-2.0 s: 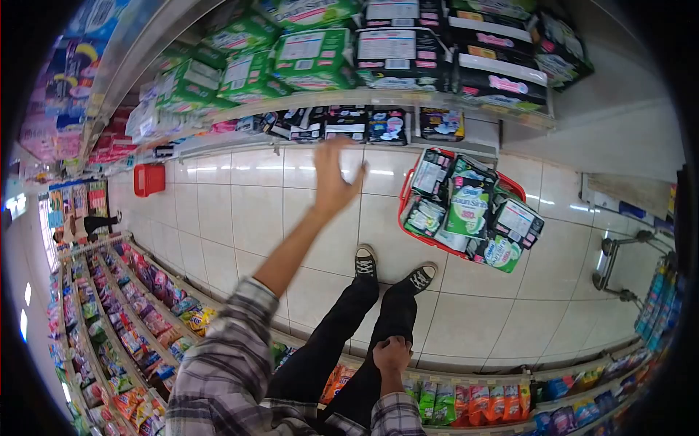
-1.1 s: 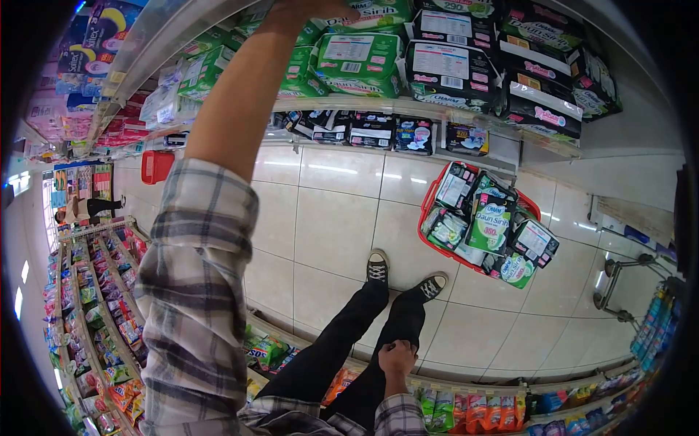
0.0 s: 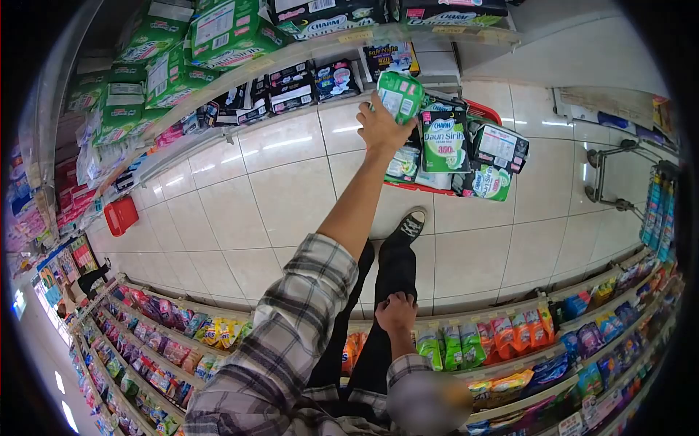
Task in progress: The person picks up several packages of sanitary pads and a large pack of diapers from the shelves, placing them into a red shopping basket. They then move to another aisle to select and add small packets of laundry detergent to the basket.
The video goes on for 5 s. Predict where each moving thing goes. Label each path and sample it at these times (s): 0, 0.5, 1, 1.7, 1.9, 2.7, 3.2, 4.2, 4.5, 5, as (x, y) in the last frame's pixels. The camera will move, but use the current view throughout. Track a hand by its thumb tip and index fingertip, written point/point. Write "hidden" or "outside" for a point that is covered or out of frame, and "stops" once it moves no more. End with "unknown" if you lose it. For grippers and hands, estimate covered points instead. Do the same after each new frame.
white and purple sanitary pad pack: (92, 159) (92, 159) (92, 159) (95, 168) (94, 170) (190, 203) (413, 215) (436, 134) stops
left hand: (415, 121)/(374, 92) (362, 111)/(351, 107) (126, 119)/(100, 127) (103, 149)/(94, 163) (99, 150)/(95, 160) (186, 228)/(183, 220) (394, 269)/(391, 260) (365, 176)/(358, 159) (318, 241)/(312, 235) (248, 296)/(251, 295)
right hand: (386, 304)/(390, 302) (387, 303)/(391, 303) (389, 303)/(391, 302) (385, 308)/(387, 308) (383, 306)/(385, 304) (353, 266)/(356, 270) (400, 247)/(440, 217) (385, 200)/(399, 176) (375, 281)/(378, 271) (315, 232)/(323, 226)

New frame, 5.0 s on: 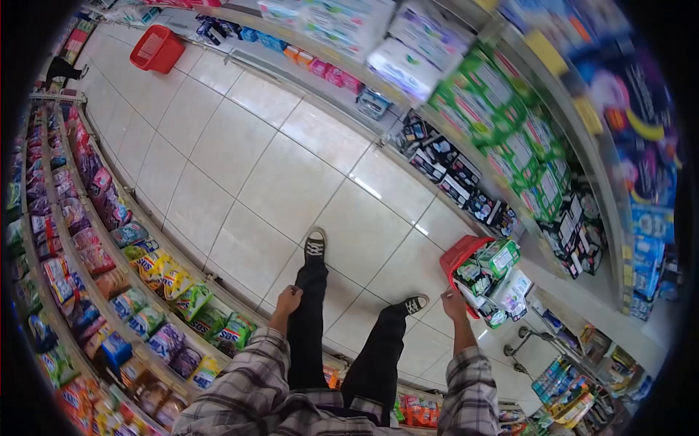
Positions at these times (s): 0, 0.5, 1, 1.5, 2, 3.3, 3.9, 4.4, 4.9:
white and light blue Healthy Skin pad pack: (355, 13) (355, 13) (343, 16) (344, 92) (358, 301) (503, 329) (506, 323) stops
left hand: (300, 291)/(297, 290) (260, 307)/(260, 310) (261, 338)/(264, 342) (265, 291)/(267, 292) (357, 289)/(347, 261) (330, 339)/(321, 332) (353, 359)/(345, 357) (343, 356)/(335, 353) (299, 345)/(294, 342)
right hand: (442, 295)/(446, 294) (344, 27)/(353, 8) (343, 22)/outside (331, 114)/(372, 84) (360, 318)/(361, 306) (510, 336)/(509, 333) (514, 331)/(508, 328) (503, 346)/(490, 342) (430, 321)/(425, 322)

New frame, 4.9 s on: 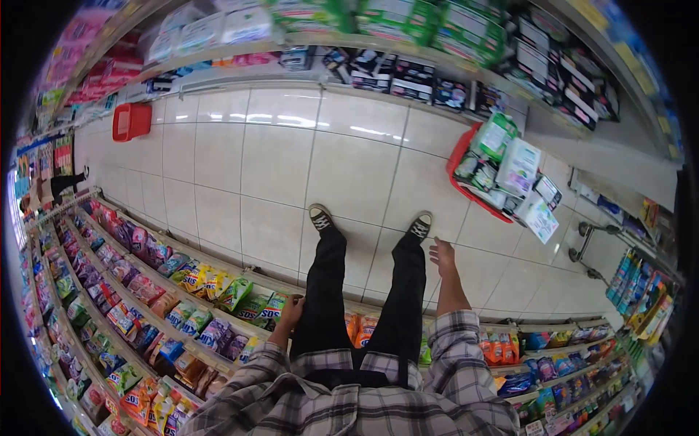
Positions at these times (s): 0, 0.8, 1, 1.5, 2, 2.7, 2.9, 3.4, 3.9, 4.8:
small blue sanitary pad pack: (203, 63) (203, 63) (203, 63) (203, 63) (203, 63) (194, 64) (195, 63) (179, 77) (124, 151) (181, 327)
left hand: (303, 297)/(301, 296) (267, 315)/(271, 318) (255, 301)/(261, 305) (265, 295)/(271, 297) (278, 295)/(284, 297) (225, 257)/(234, 260) (215, 257)/(224, 260) (214, 246)/(222, 248) (129, 218)/(131, 216) (170, 362)/(130, 312)
right hand: (435, 237)/(435, 241) (296, 171)/(304, 164) (281, 137)/(287, 129) (243, 97)/(248, 93) (232, 74)/(234, 71) (188, 70)/(184, 58) (189, 71)/(186, 57) (172, 83)/(172, 71) (109, 147)/(117, 147) (207, 377)/(181, 321)

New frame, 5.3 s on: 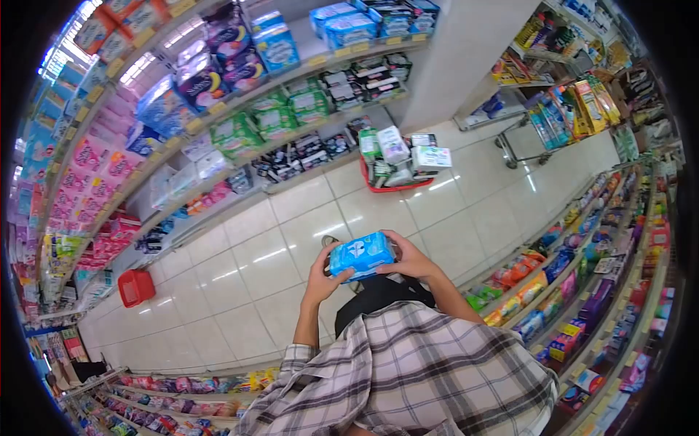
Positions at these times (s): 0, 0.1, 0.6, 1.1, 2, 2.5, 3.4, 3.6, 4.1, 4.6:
small blue sanitary pad pack: (360, 255) (377, 249) (433, 169) (417, 133) (419, 141) (419, 141) hidden hidden hidden hidden
left hand: (354, 268)/(338, 241) (363, 264)/(345, 243) (371, 331)/(370, 337) (415, 324)/(415, 331) (415, 316)/(416, 323) (388, 352)/(389, 354) (282, 379)/(285, 379) (266, 382)/(271, 383) (143, 366)/(147, 367) (135, 359)/(139, 361)
right hand: (380, 271)/(377, 232) (394, 260)/(393, 231) (441, 168)/(445, 165) (426, 130)/(425, 125) (440, 146)/(442, 141) (429, 214)/(429, 219) (219, 252)/(225, 251) (133, 289)/(138, 288) (161, 288)/(167, 286) (116, 289)/(120, 291)

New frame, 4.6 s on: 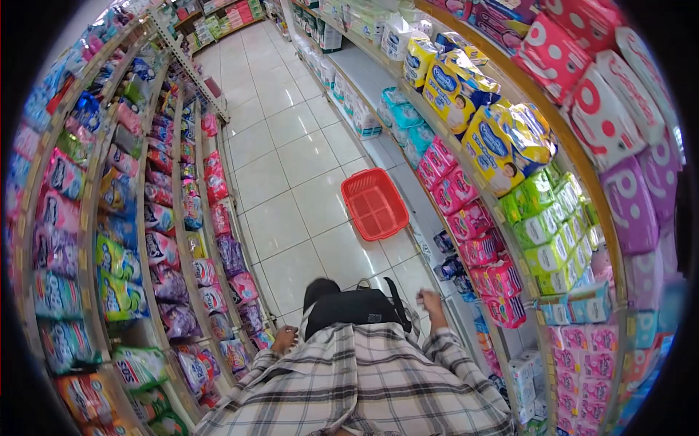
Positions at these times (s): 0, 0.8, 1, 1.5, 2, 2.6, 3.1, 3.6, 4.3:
small pink sanitary pad pack: hidden hidden hidden hidden hidden hidden hidden (380, 146) (333, 213)
left hand: (298, 327)/(295, 328) (297, 153)/(292, 157) (339, 152)/(334, 156) (417, 152)/(423, 131) (440, 148)/(444, 142) (443, 146)/(448, 141) (433, 135)/(435, 135) (380, 131)/(381, 126) (341, 192)/(340, 196)
right hand: (421, 289)/(417, 295) (326, 278)/(322, 283) (310, 286)/(305, 288) (308, 287)/(305, 289) (289, 329)/(284, 328) (331, 352)/(329, 350) (319, 346)/(314, 346) (324, 297)/(319, 300) (347, 198)/(348, 205)

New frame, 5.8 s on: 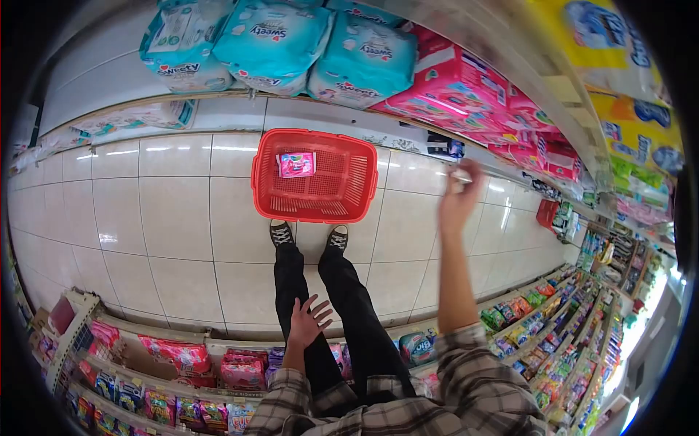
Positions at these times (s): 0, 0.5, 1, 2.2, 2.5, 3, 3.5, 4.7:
large pink sanitary pad pack: (526, 111) (523, 120) (525, 119) (340, 184) (328, 187) (312, 197) (282, 187) (285, 193)
left hand: (297, 299)/(317, 296) (320, 339)/(292, 316) (322, 336)/(296, 310) (310, 323)/(278, 306) (303, 318)/(274, 301) (302, 316)/(272, 301) (299, 312)/(271, 298) (308, 319)/(278, 305)
right hand: (448, 169)/(467, 161) (526, 91)/(570, 101) (555, 112)/(560, 121) (324, 185)/(351, 162) (308, 184)/(325, 161) (294, 181)/(306, 174) (277, 191)/(287, 172) (298, 199)/(309, 181)

